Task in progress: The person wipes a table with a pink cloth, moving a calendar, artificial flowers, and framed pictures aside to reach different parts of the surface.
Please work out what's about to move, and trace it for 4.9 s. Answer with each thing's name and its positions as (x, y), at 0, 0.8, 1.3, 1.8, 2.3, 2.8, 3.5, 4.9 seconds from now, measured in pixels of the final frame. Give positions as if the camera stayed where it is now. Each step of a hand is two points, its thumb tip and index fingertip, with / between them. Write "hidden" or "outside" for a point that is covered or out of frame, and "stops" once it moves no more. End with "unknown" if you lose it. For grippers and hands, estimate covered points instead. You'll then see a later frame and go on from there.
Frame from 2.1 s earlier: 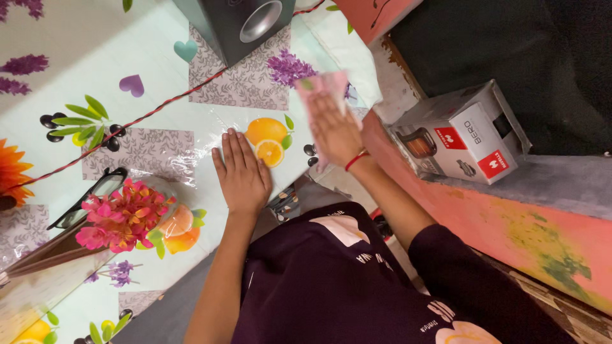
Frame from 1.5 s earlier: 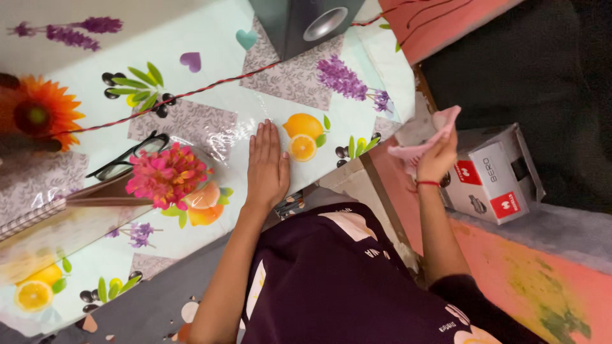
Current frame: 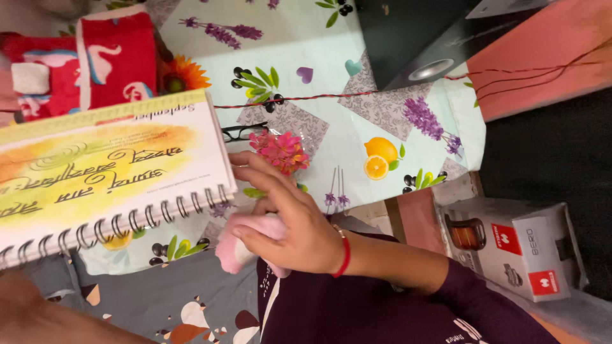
pink cloth: (251, 241) (505, 206) (492, 199) (495, 228) (415, 164) (382, 139) (373, 152) (333, 162)
spiral desk calendar: (110, 177) (474, 145) (465, 142) (478, 121) stops
right hand: (243, 229)/(240, 165) (519, 197)/(554, 187) (510, 190)/(536, 176) (490, 224)/(479, 195) (393, 184)/(402, 155) (358, 146)/(362, 116) (352, 161)/(351, 131) (270, 144)/(262, 117)

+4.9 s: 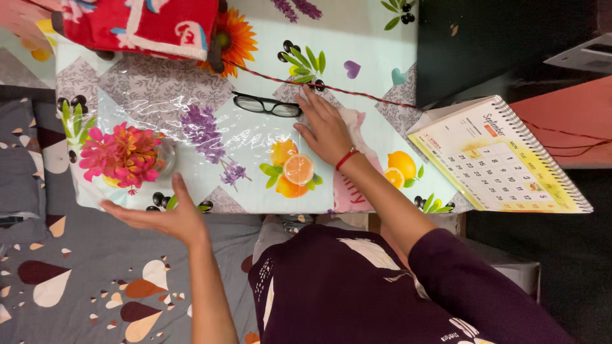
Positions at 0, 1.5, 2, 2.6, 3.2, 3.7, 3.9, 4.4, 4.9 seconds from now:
pink cloth: (352, 162) (333, 160) (355, 151) stops
black eyeglasses: (268, 105) (13, 212) hidden hidden hidden hidden hidden hidden hidden
miniature bed with red blanket: (139, 24) (139, 24) (171, 15) (209, 61) (261, 118) (255, 148) (251, 142) (246, 123) (246, 123)
left hand: (185, 177)/(111, 198) (24, 212)/(14, 210) (56, 39)/(57, 36) (108, 81)/(103, 69) (124, 63)/(135, 59) (139, 27)/(125, 9) outside outside outside
right hand: (299, 127)/(300, 100) (309, 175)/(310, 154) (271, 138)/(269, 110) (268, 111)/(266, 94) (303, 177)/(310, 169) (314, 192)/(317, 183) (310, 193)/(314, 178) (337, 156)/(336, 149) (334, 157)/(332, 145)

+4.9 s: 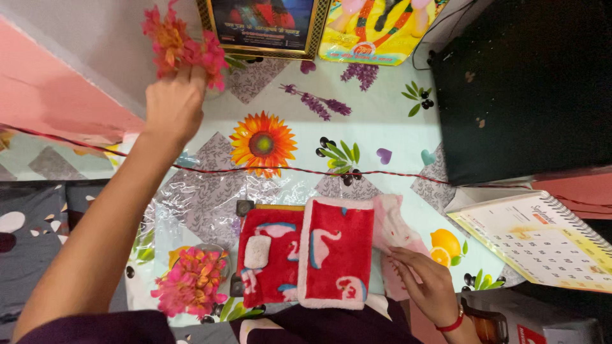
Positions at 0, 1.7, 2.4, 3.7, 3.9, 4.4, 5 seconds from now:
pink and orange artificial flowers in glass pot: (186, 50) (206, 214) (215, 217) stops
gold-framed blue portrait: (263, 26) (247, 5) (118, 113) (89, 108) (92, 104) (54, 133) outside
yellow portrait picture: (378, 29) (378, 29) (378, 29) (380, 2) (387, 18) (192, 127) (120, 119)
left hand: (189, 97)/(194, 79) (172, 239)/(170, 222) (86, 181)/(69, 175) (158, 164)/(129, 127) (157, 165)/(129, 129) (130, 192)/(103, 168) (88, 170)/(79, 172)
right hand: (396, 266)/(393, 253) outside (133, 71)/(126, 38) outside outside (151, 123)/(117, 79) (136, 133)/(67, 67)

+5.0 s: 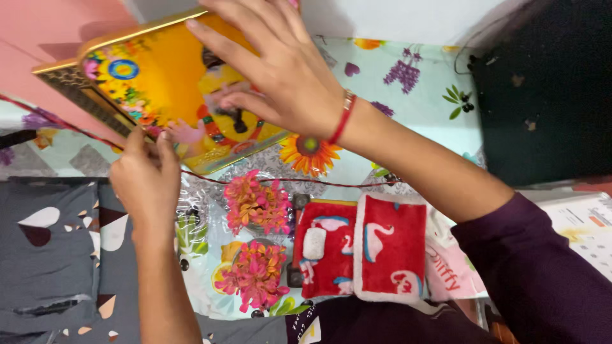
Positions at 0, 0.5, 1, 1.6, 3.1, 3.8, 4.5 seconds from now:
pink cloth: (449, 266) (440, 246) (485, 198) (467, 129) (471, 119) (427, 141) (416, 68)
gold-framed blue portrait: (72, 91) (220, 106) hidden hidden hidden hidden hidden
yellow portrait picture: (191, 91) (273, 75) stops
left hand: (165, 135)/(154, 137) (345, 140)/(343, 106) (370, 159)/(389, 117) (360, 169)/(374, 102) (362, 170)/(371, 104) stops
right hand: (234, 102)/(204, 30) (421, 250)/(425, 223) (497, 195)/(487, 185) (442, 125)/(458, 107) (445, 122)/(459, 100) (394, 151)/(401, 125) (386, 70)/(398, 51)

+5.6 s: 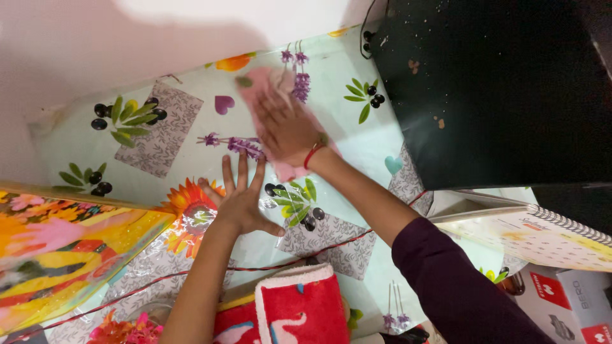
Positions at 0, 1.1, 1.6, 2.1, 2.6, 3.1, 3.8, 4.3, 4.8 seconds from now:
pink cloth: (282, 122) (341, 105) (304, 139) (315, 150) (377, 140) (370, 163) (358, 89) (265, 109) (311, 157)
right hand: (263, 134)/(256, 100) (327, 110)/(332, 77) (285, 154)/(285, 122) (292, 163)/(290, 130) (361, 151)/(368, 120) (359, 174)/(368, 143) (343, 84)/(351, 57) (250, 122)/(245, 91) (301, 177)/(290, 146)

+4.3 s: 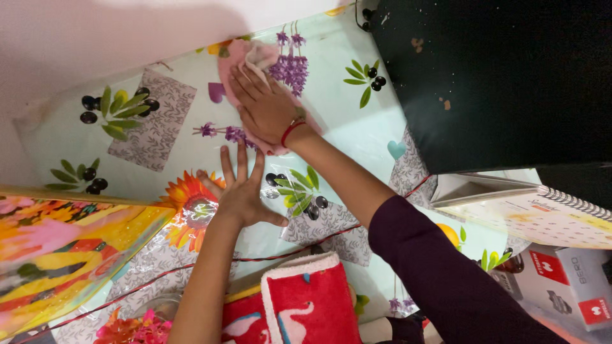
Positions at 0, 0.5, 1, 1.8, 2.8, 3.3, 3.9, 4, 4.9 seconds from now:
pink cloth: (258, 94) (307, 143) (302, 189) stops
pink and orange artificial flowers in glass pot: (136, 327) (136, 327) (136, 327) outside (359, 49) (367, 12) (354, 2) (350, 6) (350, 6)
yellow portrait picture: (67, 253) (67, 253) (67, 253) (67, 253) (67, 253) (67, 253) (67, 253) (67, 253) outside
left hand: (283, 231)/(259, 149) (280, 232)/(247, 147) (304, 328)/(264, 287) outside outside (243, 322)/(232, 313) (241, 324)/(229, 308) (241, 326)/(227, 307) outside
right hand: (242, 108)/(234, 75) (297, 164)/(285, 131) (269, 234)/(246, 203) outside/(112, 343) (339, 77)/(404, 31) (340, 61)/(382, 41) (334, 47)/(371, 30) (329, 86)/(351, 62) (118, 230)/(111, 210)

